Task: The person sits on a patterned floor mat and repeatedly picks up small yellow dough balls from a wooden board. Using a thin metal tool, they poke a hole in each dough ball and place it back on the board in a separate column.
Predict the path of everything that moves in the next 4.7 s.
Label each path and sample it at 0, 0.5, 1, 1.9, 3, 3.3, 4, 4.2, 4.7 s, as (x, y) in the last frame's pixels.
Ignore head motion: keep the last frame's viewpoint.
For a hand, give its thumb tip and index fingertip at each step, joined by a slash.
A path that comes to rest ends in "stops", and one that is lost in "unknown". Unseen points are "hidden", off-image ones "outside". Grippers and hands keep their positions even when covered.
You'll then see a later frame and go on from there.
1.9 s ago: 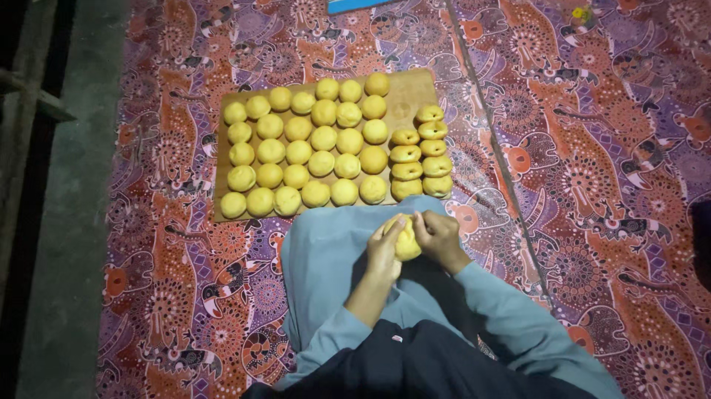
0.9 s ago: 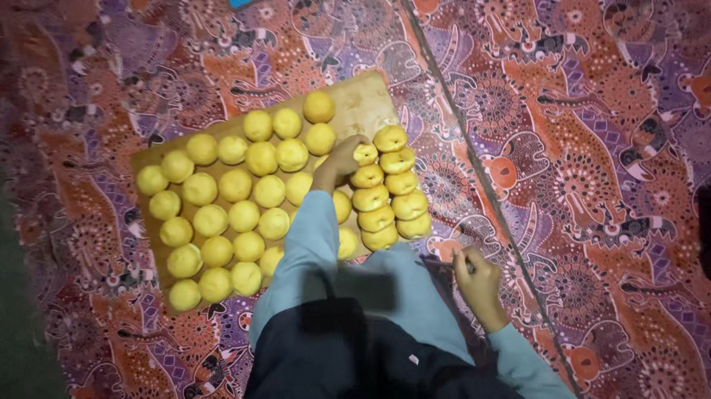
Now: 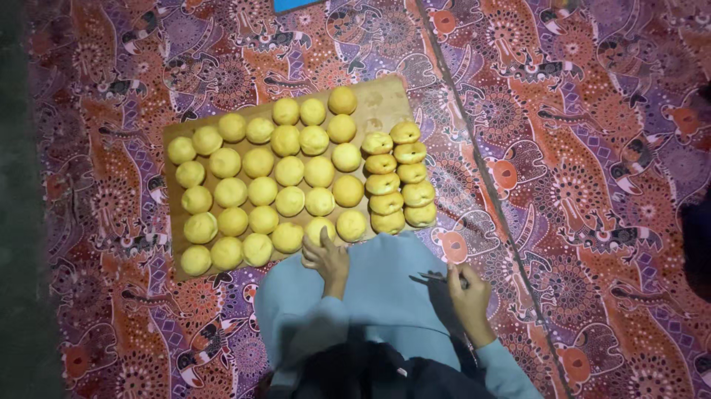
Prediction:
thin metal tool: (441, 277) (425, 293) (394, 324) hidden (406, 259) (451, 249) (457, 265) (442, 272) (398, 299)
yellow dough ball: (351, 225) (351, 225) (336, 270) (357, 373) (378, 259) (366, 229) (360, 224) stops
yellow dough ball: (348, 191) (348, 191) (348, 191) (348, 191) (348, 191) (348, 191) (348, 191) (357, 187) (362, 266)
left hand: (345, 245)/(324, 228) (369, 229)/(346, 210) (321, 269)/(322, 256) (349, 355)/(352, 335) (382, 277)/(382, 242) (361, 244)/(376, 217) (362, 197)/(339, 181) (366, 187)/(347, 172) (343, 257)/(347, 244)
right hand: (452, 266)/(454, 273) (432, 283)/(436, 292) (408, 309)/(407, 316) (358, 360)/(367, 372) (414, 241)/(419, 245) (469, 233)/(468, 245) (479, 253)/(474, 263) (459, 257)/(456, 268) (412, 303)/(413, 299)

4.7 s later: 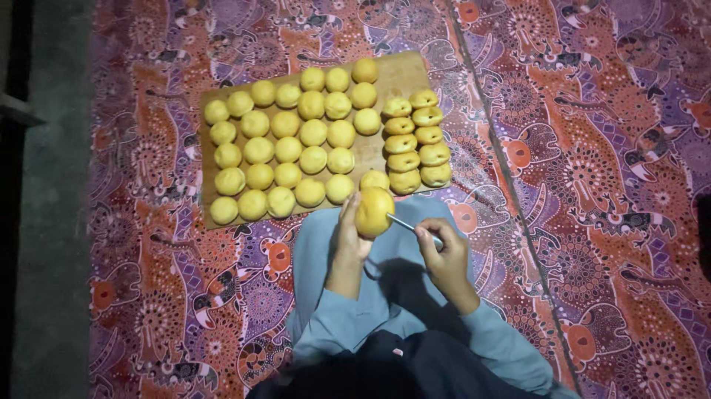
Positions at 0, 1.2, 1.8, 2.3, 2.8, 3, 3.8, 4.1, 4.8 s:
thin metal tool: (407, 226) hidden (409, 250) (427, 222) (442, 197) (458, 204) (399, 197) (396, 229) (413, 231)
yellow dough ball: (373, 211) (386, 252) (385, 259) (386, 224) (370, 174) (366, 178) stops
yellow dough ball: (367, 121) (367, 121) (367, 121) (367, 121) (367, 121) (367, 121) (365, 186) (375, 217) (387, 238)
left hand: (356, 197)/(360, 189) (371, 236)/(374, 225) (378, 238)/(380, 228) (393, 248)/(391, 210) (368, 187)/(377, 164) (363, 145)/(356, 138) (351, 171)/(359, 164) (374, 203)/(370, 193) (376, 220)/(384, 216)
right hand: (420, 229)/(420, 227) (406, 239)/(408, 247) (395, 243)/(401, 251) (400, 210)/(406, 217) (456, 182)/(455, 190) (473, 191)/(470, 199) (408, 199)/(412, 199) (400, 223)/(406, 229) (400, 223)/(403, 234)

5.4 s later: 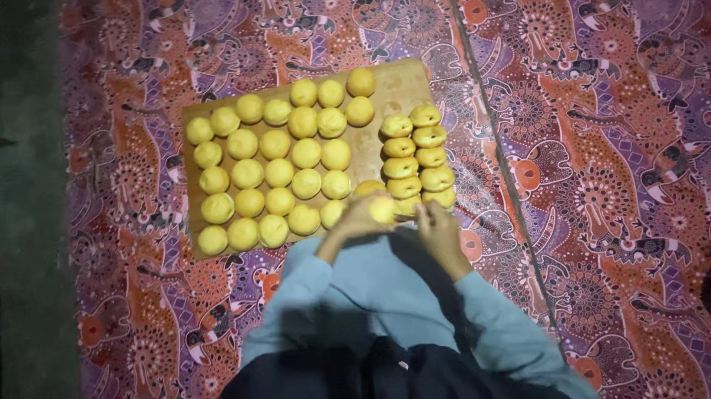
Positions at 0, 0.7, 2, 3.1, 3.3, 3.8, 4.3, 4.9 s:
thin metal tool: (409, 218) (468, 216) (428, 265) hidden hidden hidden (419, 239) (483, 207)
yellow dough ball: (381, 211) (364, 172) stops
yellow dough ball: (359, 111) (359, 111) (396, 266) (389, 263) (389, 270) (398, 265) (393, 227) (366, 156)
left hand: (390, 229)/(388, 197) (363, 106)/(345, 90) (399, 244)/(407, 241) (372, 250)/(379, 241) (376, 253)/(382, 245) (388, 250)/(395, 245) (398, 253)/(398, 214) (370, 137)/(371, 131)
right hand: (419, 205)/(423, 212) (486, 206)/(484, 215) (420, 251)/(416, 257) (408, 263)/(410, 267) (399, 262)/(406, 268) (412, 259)/(417, 268) (432, 225)/(435, 229) (503, 194)/(499, 203)

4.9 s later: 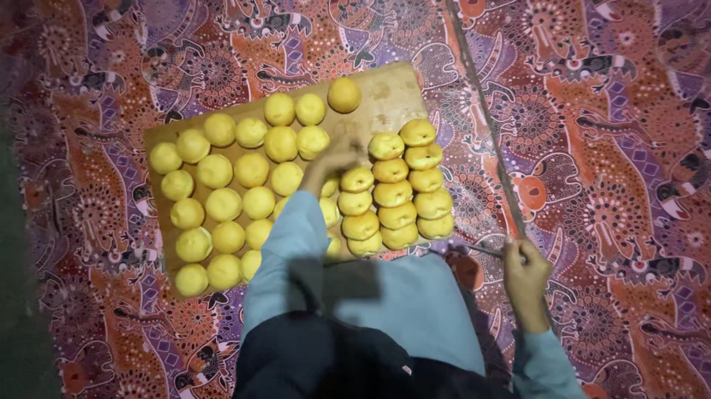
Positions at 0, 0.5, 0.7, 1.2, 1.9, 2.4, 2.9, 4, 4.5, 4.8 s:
thin metal tool: (488, 252) (465, 235) (433, 228) (401, 365) hidden hidden (422, 298) (449, 316) (418, 316) (378, 313)
yellow dough ball: (343, 94) (360, 92) (368, 160) (372, 343) (396, 388) (389, 362) (356, 236) (352, 159) stops
left hand: (360, 159)/(360, 151) (367, 103)/(348, 86) (351, 164)/(344, 145) (362, 332)/(367, 311) (374, 378)/(381, 358) (370, 345)/(377, 329) (361, 250)/(359, 215) (333, 235)/(320, 221) (333, 256)/(327, 247) (351, 252)/(331, 226)
right hand: (510, 239)/(505, 247) (479, 224)/(476, 231) (446, 231)/(446, 228) (410, 363)/(417, 364) outside (395, 370)/(409, 377) (438, 286)/(442, 294) (470, 302)/(467, 311) (437, 302)/(435, 314) (398, 300)/(395, 312)

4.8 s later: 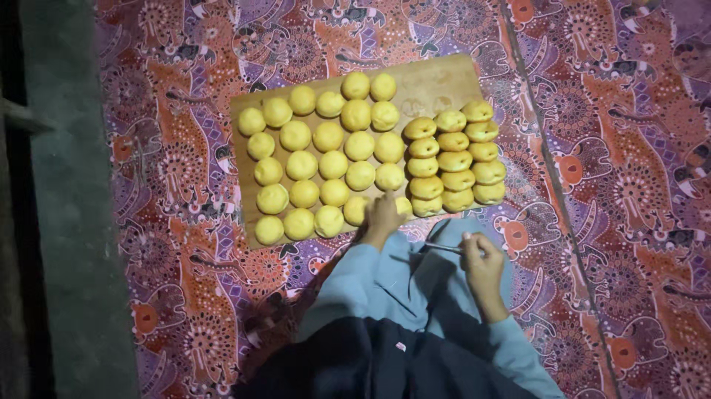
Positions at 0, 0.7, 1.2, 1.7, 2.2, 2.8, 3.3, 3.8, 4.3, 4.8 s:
thin metal tool: (447, 248) (422, 301) hidden hidden hidden (441, 254) (443, 240) (447, 314) (447, 281) (447, 254)
yellow dough ball: (398, 208) (396, 282) (422, 310) (415, 303) (418, 276) (377, 213) stops
yellow dough ball: (389, 176) (389, 176) (389, 176) (389, 176) (389, 176) (389, 176) (386, 180) (411, 289) (438, 307) (422, 269)
left hand: (404, 214)/(386, 191) (386, 276)/(392, 262) (409, 300)/(416, 291) (406, 293)/(413, 287) (432, 297)/(417, 262) (384, 198)/(378, 177) (395, 177)/(376, 162) (407, 278)/(418, 274) (430, 294)/(441, 291) (415, 254)/(421, 250)
right hand: (467, 235)/(462, 248) (425, 297)/(430, 298) (436, 306)/(444, 312) (427, 299)/(433, 302) (430, 267)/(438, 274) (455, 246)/(455, 252) (454, 238)/(455, 238) (460, 305)/(464, 308) (460, 303)/(467, 313) (438, 252)/(446, 264)

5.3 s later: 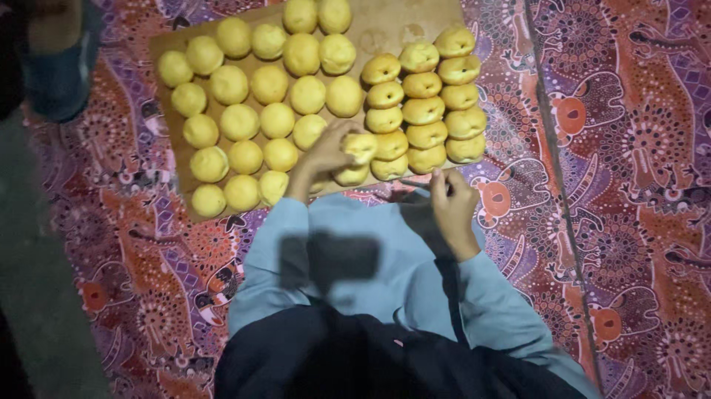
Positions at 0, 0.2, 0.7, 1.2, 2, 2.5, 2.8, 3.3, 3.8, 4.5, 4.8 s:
thin metal tool: (418, 185) (413, 191) (406, 187) (400, 205) (403, 316) (423, 293) (428, 278) (422, 243) (417, 217) (404, 210) (408, 208)
yellow dough ball: (344, 96) (344, 96) (344, 96) (353, 170) (378, 256) (399, 267) (392, 261) (394, 250) (346, 121) (357, 118) hidden
yellow dough ball: (337, 54) (337, 54) (337, 54) (337, 54) (337, 54) (337, 54) (337, 54) (337, 54) (337, 54) (364, 53) (348, 118)
left hand: (355, 162)/(361, 139) (344, 145)/(361, 133) (359, 84)/(336, 57) (333, 162)/(333, 148) (349, 272)/(365, 257) (381, 268)/(395, 258) (378, 259)/(390, 246) (412, 287)/(395, 239) (346, 138)/(354, 109) (368, 63)/(348, 31) (327, 113)/(325, 98)
right hand: (438, 171)/(437, 180) (425, 178)/(426, 185) (419, 178)/(420, 185) (414, 212)/(411, 209) (417, 316)/(421, 317) (423, 285)/(424, 290) (409, 267)/(411, 278) (403, 247)/(412, 255) (429, 206)/(430, 214) (419, 200)/(420, 206) (418, 200)/(420, 203)

